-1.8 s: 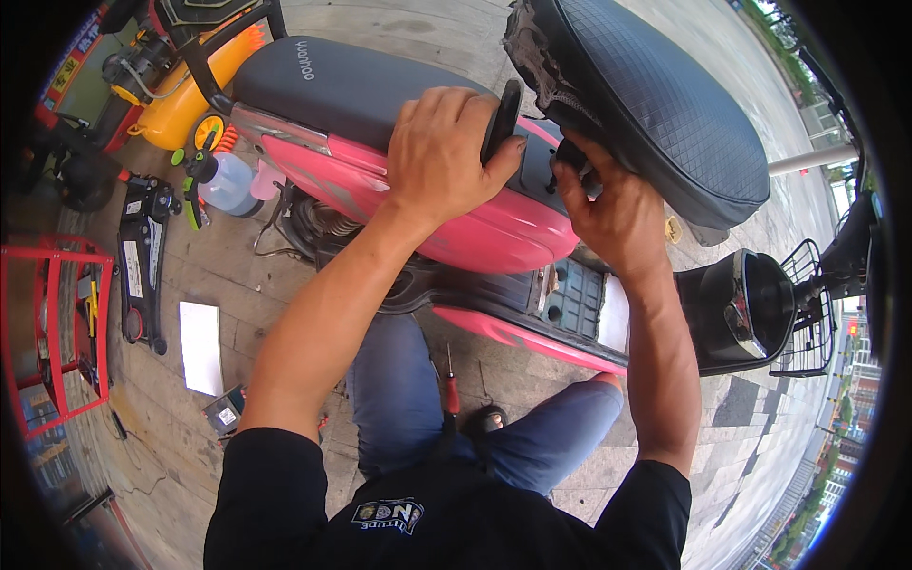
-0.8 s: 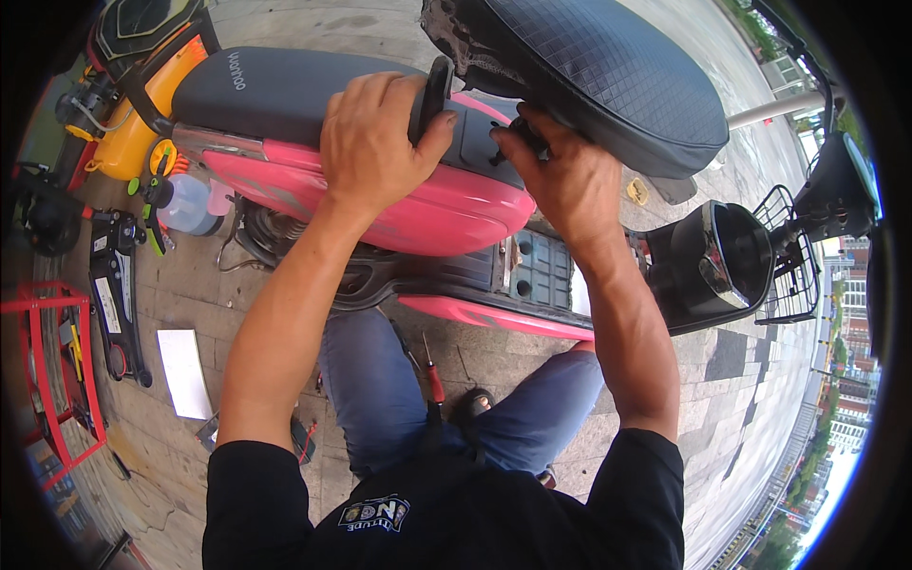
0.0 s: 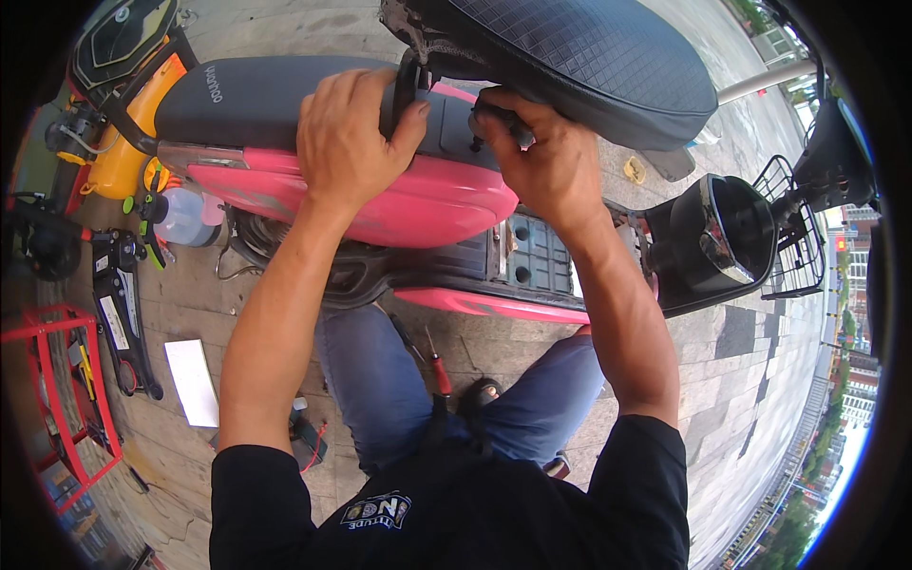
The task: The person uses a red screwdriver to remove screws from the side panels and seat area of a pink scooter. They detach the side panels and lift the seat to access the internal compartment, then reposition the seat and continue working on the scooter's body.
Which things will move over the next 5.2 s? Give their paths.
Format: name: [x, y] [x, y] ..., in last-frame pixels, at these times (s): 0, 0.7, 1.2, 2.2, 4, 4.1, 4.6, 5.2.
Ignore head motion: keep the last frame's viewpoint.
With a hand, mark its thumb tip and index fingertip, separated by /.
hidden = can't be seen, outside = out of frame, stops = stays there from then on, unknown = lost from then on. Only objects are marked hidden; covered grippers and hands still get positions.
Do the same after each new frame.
black quilted scooter seat: [563, 60] [557, 56] [554, 55] [551, 52] [508, 36] stops
left hand: [419, 106]/[392, 76] [417, 107]/[393, 80] [417, 106]/[392, 79] [417, 108]/[391, 79] [465, 109]/[446, 60] [457, 118]/[441, 66] [468, 126]/[446, 68] [480, 119]/[457, 61]
right hand: [478, 121]/[491, 89] [489, 122]/[502, 106] [496, 126]/[496, 95] [495, 128]/[502, 96] [540, 258]/[545, 260] [540, 260]/[547, 267] [539, 267]/[546, 276] [538, 267]/[547, 277]

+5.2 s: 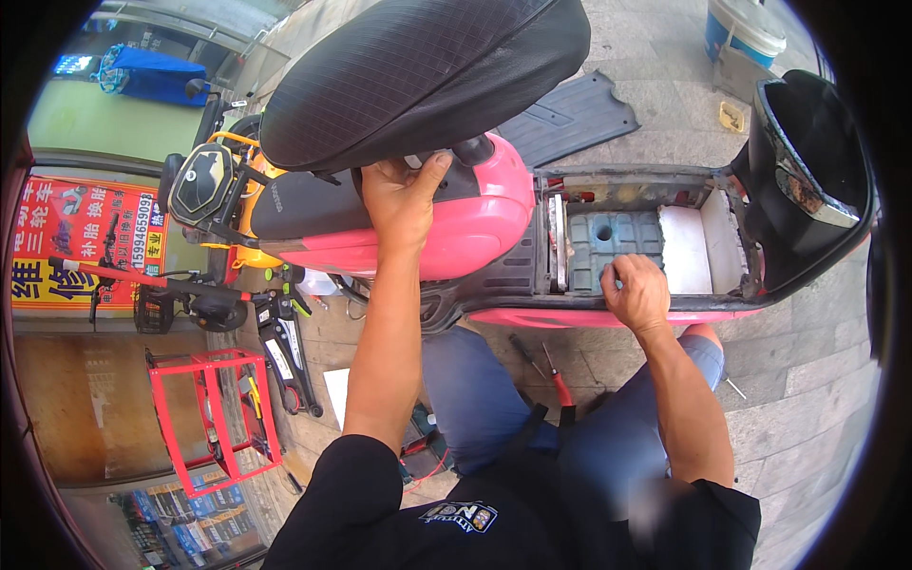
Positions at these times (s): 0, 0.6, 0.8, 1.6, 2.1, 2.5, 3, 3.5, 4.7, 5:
black quilted scooter seat: [425, 78] [425, 76] [426, 77] [423, 81] [421, 79] [420, 80] [398, 84] [419, 85] [490, 65] [488, 72]
left hand: [438, 158]/[401, 120] [434, 163]/[401, 127] [431, 160]/[402, 126] [432, 161]/[396, 125] [422, 154]/[395, 121] [410, 154]/[391, 125] [456, 160]/[444, 138] [411, 158]/[415, 142] [371, 180]/[345, 171] [368, 180]/[343, 172]
right hand: [609, 267]/[619, 277] [609, 267]/[620, 276] [609, 267]/[621, 276] [609, 266]/[620, 276] [609, 265]/[619, 275] [609, 265]/[620, 275] [594, 255]/[584, 222] [579, 251]/[584, 233] [557, 103]/[556, 75] [607, 147]/[608, 116]

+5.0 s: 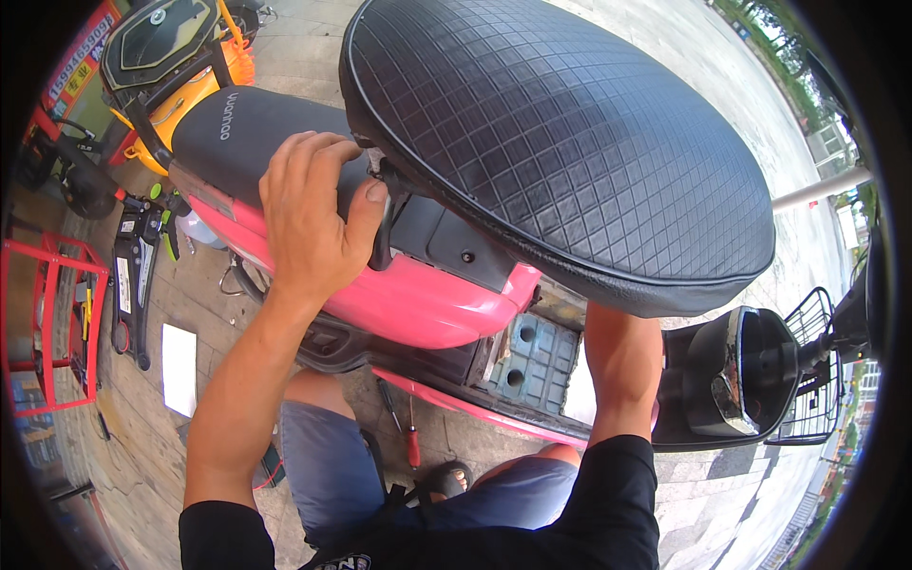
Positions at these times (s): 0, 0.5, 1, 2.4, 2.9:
black quilted scooter seat: [559, 150] [552, 148] [557, 147] [650, 167] [632, 156]
left hand: [382, 185]/[351, 149] [379, 187]/[349, 152] [382, 186]/[350, 151] [389, 197]/[366, 158] [480, 215]/[484, 182]
right hand: [617, 298]/[630, 268] [614, 307]/[628, 277] [611, 305]/[625, 275] [566, 167]/[577, 142] [517, 155]/[519, 125]

